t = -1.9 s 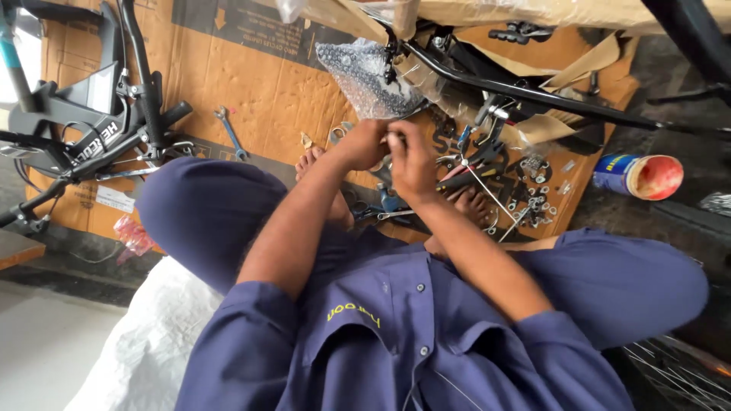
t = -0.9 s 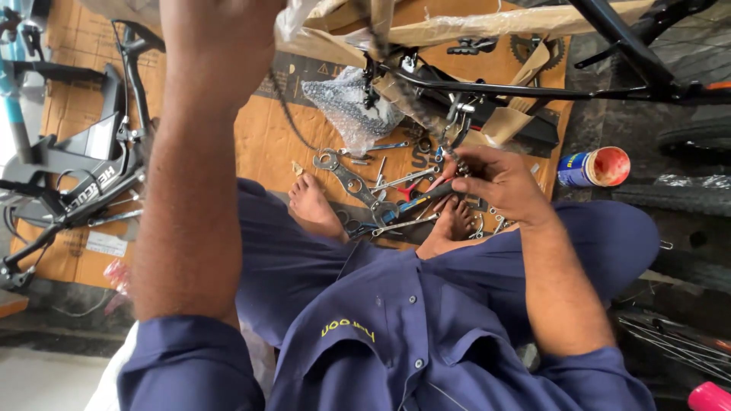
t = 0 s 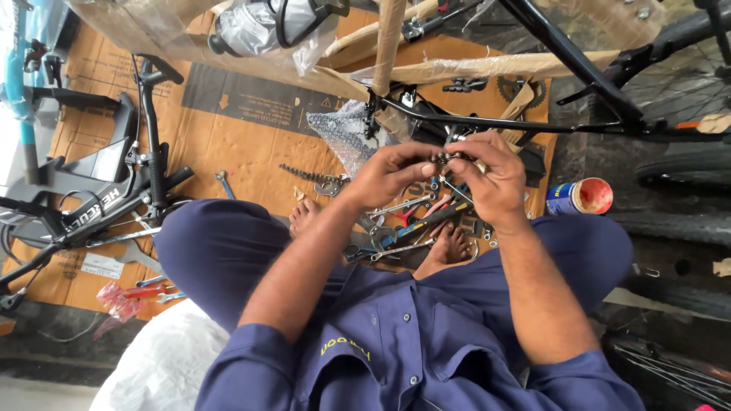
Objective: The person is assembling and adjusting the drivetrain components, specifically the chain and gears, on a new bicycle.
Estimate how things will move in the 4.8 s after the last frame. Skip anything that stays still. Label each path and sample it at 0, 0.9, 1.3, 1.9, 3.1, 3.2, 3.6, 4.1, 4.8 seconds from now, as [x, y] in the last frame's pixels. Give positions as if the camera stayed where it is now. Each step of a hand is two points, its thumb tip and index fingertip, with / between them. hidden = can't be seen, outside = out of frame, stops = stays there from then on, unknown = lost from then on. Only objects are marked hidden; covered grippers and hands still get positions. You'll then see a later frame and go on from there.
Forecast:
bicycle chain: [440, 160] [441, 142] [423, 148] [416, 151] [411, 141] [417, 138] [413, 143] [388, 138] [361, 149]
left hand: [434, 169]/[443, 151] [436, 152]/[437, 137] [401, 163]/[399, 149] [439, 123]/[432, 113] [411, 136]/[415, 111] [408, 146]/[411, 121] [417, 161]/[410, 141] [376, 127]/[382, 122] [353, 154]/[353, 140]
right hand: [449, 162]/[451, 148] [450, 151]/[451, 130] [465, 145]/[469, 135] [404, 169]/[408, 160] [420, 157]/[420, 148] [428, 148]/[427, 139] [414, 122]/[423, 117] [391, 155]/[381, 144] [372, 161]/[369, 154]

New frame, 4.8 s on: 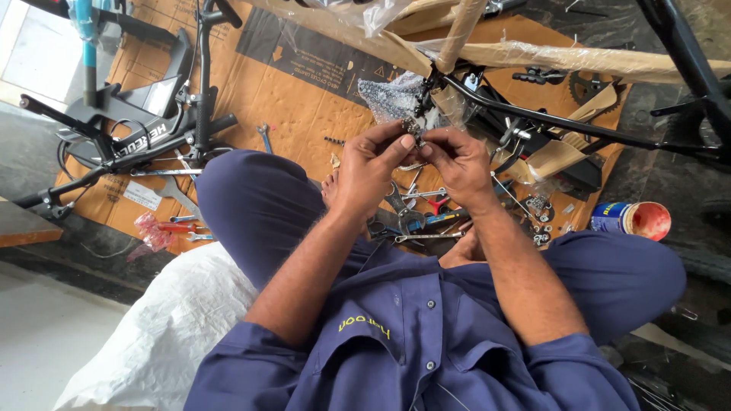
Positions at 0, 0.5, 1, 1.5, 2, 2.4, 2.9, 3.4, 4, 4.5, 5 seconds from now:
bicycle chain: [416, 135] [403, 141] [408, 153] [406, 154] [418, 159] [423, 153] [420, 160] [426, 157] [415, 153] [413, 149] [421, 157]
left hand: [408, 138]/[410, 124] [402, 147]/[404, 134] [400, 157]/[401, 145] [409, 163]/[410, 143] [412, 163]/[412, 139] [415, 159]/[417, 142] [422, 169]/[424, 146] [426, 166]/[429, 149] [424, 170]/[420, 147] [420, 165]/[422, 149] [418, 162]/[416, 143]
right hand: [424, 149]/[422, 142] [418, 147]/[413, 141] [448, 135]/[444, 126] [421, 165]/[416, 159] [441, 160]/[444, 145] [446, 160]/[451, 139] [434, 167]/[432, 154] [440, 162]/[440, 153] [430, 162]/[428, 152] [431, 162]/[431, 151] [428, 173]/[428, 150]

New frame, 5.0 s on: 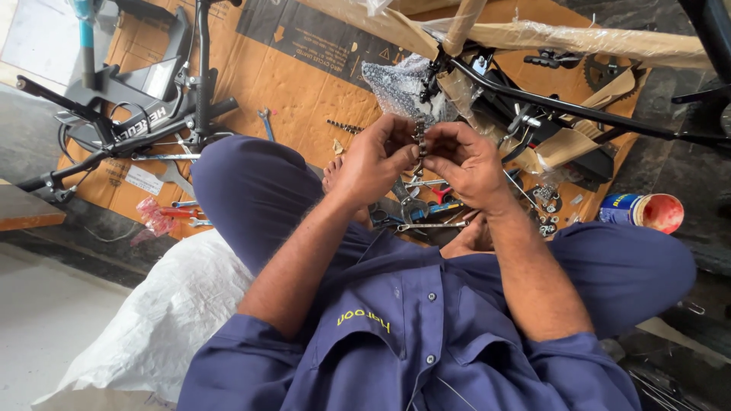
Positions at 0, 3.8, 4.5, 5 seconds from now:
bicycle chain: [420, 143] [416, 76] [406, 68] [463, 61]
right hand: [428, 160]/[428, 135] [673, 269]/[675, 268] [673, 257]/[665, 251] [605, 331]/[582, 320]

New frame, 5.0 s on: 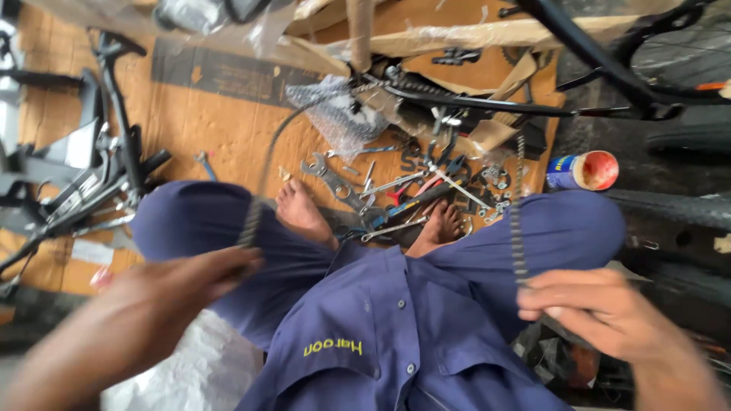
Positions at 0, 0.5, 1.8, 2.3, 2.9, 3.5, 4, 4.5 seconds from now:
bicycle chain: [371, 87] [317, 108] [380, 234] [384, 232] [392, 233] [387, 81] [384, 88] [347, 86]
left hand: [215, 292]/[239, 253] [308, 236]/[301, 219] [375, 242]/[377, 228] [381, 240]/[383, 228] [381, 241]/[384, 230] [395, 238]/[403, 226] [383, 226]/[387, 218] [386, 230]/[396, 220]
right hand: [556, 303]/[535, 297] [420, 250]/[401, 235] [385, 238]/[388, 230] [389, 238]/[391, 235] [395, 243]/[399, 236] [484, 244]/[491, 217] [531, 156]/[551, 157] [404, 102]/[409, 97]

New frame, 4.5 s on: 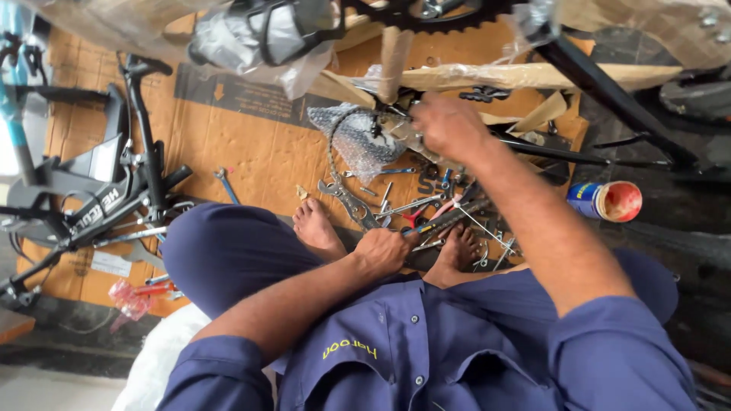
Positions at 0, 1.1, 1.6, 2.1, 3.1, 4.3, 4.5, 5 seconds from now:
bicycle chain: [365, 112] [390, 137] [390, 145] [440, 171] [395, 171] [383, 188] [388, 191] [365, 182]
blue hammer with black grip: [440, 221] [440, 221] [440, 221] [440, 221] [448, 242] [401, 246] stops
left hand: [402, 246]/[411, 237] [387, 250]/[387, 248] [397, 234]/[394, 229] [434, 185]/[430, 180] [380, 176]/[378, 171] [375, 194]/[374, 192] [381, 200]/[379, 197] [210, 221]/[184, 235]
right hand: [418, 125]/[423, 120] [491, 107]/[494, 97] [664, 126]/[639, 132] unknown

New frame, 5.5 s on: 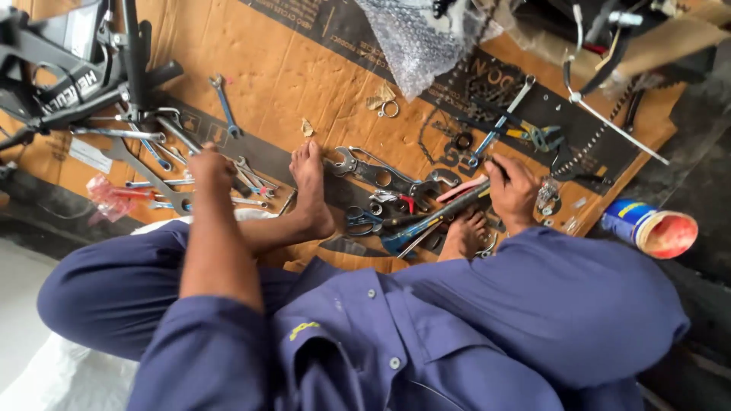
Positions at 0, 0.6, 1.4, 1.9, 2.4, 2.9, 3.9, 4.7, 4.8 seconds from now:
bicycle chain: [427, 128] [427, 128] [427, 128] [424, 155] [411, 123] [420, 130] [415, 127] stops
hammer with dark metal handle: [203, 154] [155, 182] [371, 137] [379, 128] stops
blue hammer with black grip: [440, 217] [440, 217] [440, 217] [440, 217] [440, 217] [440, 217] [465, 225] [486, 206] [482, 219]
left hand: [210, 145]/[207, 149] [123, 197]/[130, 192] [350, 135]/[353, 130] [428, 176]/[433, 164] [430, 163]/[428, 161] [439, 171]/[442, 170] [434, 172]/[433, 170] [426, 170]/[426, 167] [425, 168]/[426, 167]
right hand: [489, 160]/[496, 153] [494, 167]/[502, 159] [493, 178]/[492, 168] [450, 179]/[450, 162] [448, 195]/[449, 164] [459, 198]/[465, 193] [459, 233]/[452, 219] [492, 231]/[498, 223] [491, 231]/[496, 220]

